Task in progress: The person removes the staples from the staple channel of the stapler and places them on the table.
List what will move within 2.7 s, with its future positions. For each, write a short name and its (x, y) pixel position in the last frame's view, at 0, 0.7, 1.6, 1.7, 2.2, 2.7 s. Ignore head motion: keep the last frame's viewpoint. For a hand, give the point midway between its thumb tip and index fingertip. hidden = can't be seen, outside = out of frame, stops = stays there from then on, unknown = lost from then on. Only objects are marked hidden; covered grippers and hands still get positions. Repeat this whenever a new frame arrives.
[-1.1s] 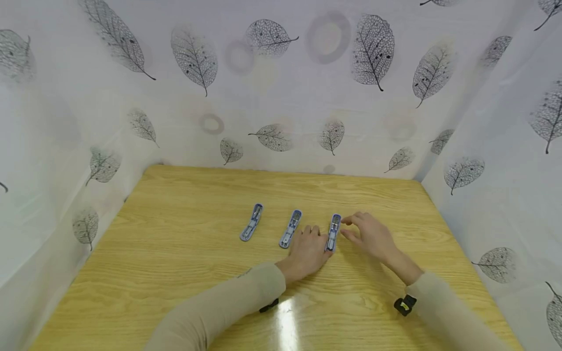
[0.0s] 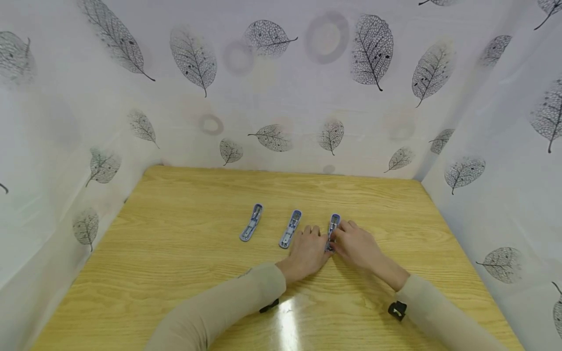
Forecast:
small strip of silver staples: hidden hidden (339, 237) (341, 243) (337, 268) (337, 272)
right hand: (332, 244) (332, 243) (342, 238) (344, 242) (341, 266) (338, 268)

